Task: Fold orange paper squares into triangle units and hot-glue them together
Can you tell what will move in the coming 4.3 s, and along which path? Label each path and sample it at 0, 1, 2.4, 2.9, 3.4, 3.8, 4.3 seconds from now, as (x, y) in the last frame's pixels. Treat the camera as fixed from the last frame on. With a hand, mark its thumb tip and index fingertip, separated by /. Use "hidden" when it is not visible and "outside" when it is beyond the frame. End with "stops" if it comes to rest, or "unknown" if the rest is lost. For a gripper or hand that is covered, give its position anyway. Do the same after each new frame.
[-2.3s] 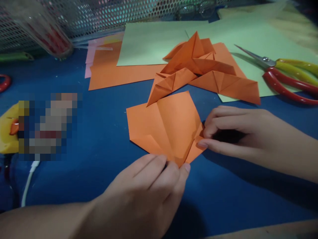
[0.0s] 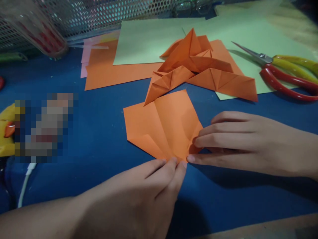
partly folded orange paper square: (164, 129) (170, 134) (172, 149) (171, 156) stops
left hand: (169, 206)/(171, 186) (179, 196)/(169, 197) (184, 222)/(192, 198) (188, 205)/(196, 195) (170, 167)/(174, 129) (168, 166)/(175, 133) (170, 167)/(173, 134)
right hand: (216, 150)/(191, 161) (196, 157)/(195, 155) (194, 124)/(193, 114) (202, 148)/(184, 146) (188, 145)/(182, 142) (195, 146)/(178, 148) (195, 152)/(177, 148)

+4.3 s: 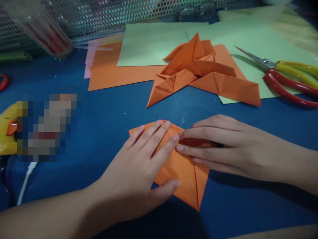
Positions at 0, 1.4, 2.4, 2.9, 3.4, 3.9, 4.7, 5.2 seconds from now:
partly folded orange paper square: (174, 160) (174, 160) (174, 160) (174, 160) (174, 160) (175, 160) (178, 162) (181, 172)
left hand: (172, 170)/(176, 137) (174, 172)/(174, 141) (173, 174)/(175, 142) (174, 172)/(174, 143) (172, 172)/(173, 145) (169, 173)/(174, 142) (169, 159)/(169, 138) (159, 152)/(169, 139)
right hand: (199, 156)/(180, 151) (199, 155)/(177, 150) (197, 155)/(176, 151) (199, 153)/(177, 150) (201, 152)/(176, 151) (225, 143)/(208, 153) (235, 149)/(220, 151) (200, 213)/(188, 216)

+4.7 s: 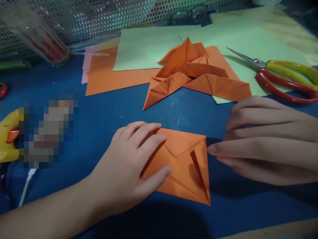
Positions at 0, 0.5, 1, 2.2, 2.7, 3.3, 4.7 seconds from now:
partly folded orange paper square: (174, 163) (178, 173) (190, 157) (176, 140) stops
left hand: (165, 161)/(165, 140) (155, 154)/(165, 140) (159, 159)/(168, 158) (165, 168)/(167, 178) (167, 173)/(165, 182) (160, 187)/(171, 186) (165, 182)/(174, 175)
right hand: (225, 149)/(212, 151) (197, 212)/(185, 216) (222, 150)/(217, 158) (186, 145)/(188, 143) (188, 145)/(190, 149) (190, 142)/(189, 151) (192, 140)/(183, 148)

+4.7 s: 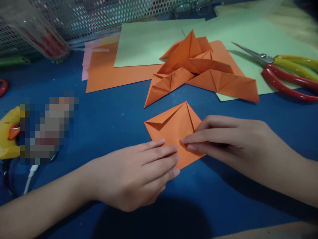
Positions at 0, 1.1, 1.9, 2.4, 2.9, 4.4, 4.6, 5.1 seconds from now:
partly folded orange paper square: (179, 135) (180, 136) (180, 136) (180, 136) (181, 137) (174, 137) (173, 136) (173, 134)
right hand: (195, 138)/(185, 146) (187, 159)/(191, 151) (194, 149)/(191, 136) (218, 133)/(206, 140) (212, 133)/(195, 131) (213, 155)/(206, 158) (205, 152)/(204, 155) (193, 145)/(215, 148)

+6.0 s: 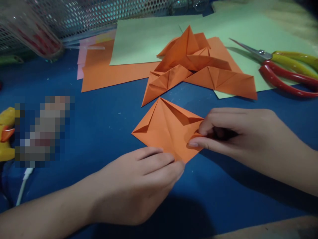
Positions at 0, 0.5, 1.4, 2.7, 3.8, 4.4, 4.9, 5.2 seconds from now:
left hand: (173, 177)/(178, 177) (179, 188)/(179, 182) (169, 198)/(180, 186) (175, 193)/(177, 187) (171, 180)/(183, 170) (165, 179)/(189, 171) (166, 179)/(185, 173) (167, 179)/(183, 172)
right hand: (187, 138)/(212, 144) (199, 140)/(211, 146) (193, 139)/(213, 146) (236, 133)/(239, 151) (197, 136)/(190, 130) (199, 151)/(199, 147) (191, 140)/(186, 133) (188, 140)/(184, 127)

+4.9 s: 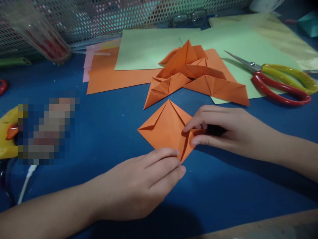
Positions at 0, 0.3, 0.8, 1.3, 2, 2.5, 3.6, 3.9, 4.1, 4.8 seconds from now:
partly folded orange paper square: (172, 131) (173, 132) (172, 131) (173, 131) (175, 138) (176, 141) (176, 139) stops
left hand: (166, 176)/(184, 171) (168, 176)/(182, 171) (168, 197)/(182, 181) (165, 174)/(183, 169) (170, 168)/(177, 164) (178, 181)/(178, 183) (175, 193)/(176, 185) (175, 200)/(176, 189) (175, 193)/(179, 186) (174, 198)/(174, 189)
right hand: (190, 140)/(185, 135) (187, 140)/(184, 129) (188, 139)/(188, 136) (192, 138)/(186, 135) (199, 167)/(194, 163) (213, 167)/(201, 179) (210, 162)/(216, 161) (201, 155)/(218, 155) (200, 153)/(217, 154) (201, 152)/(216, 154)

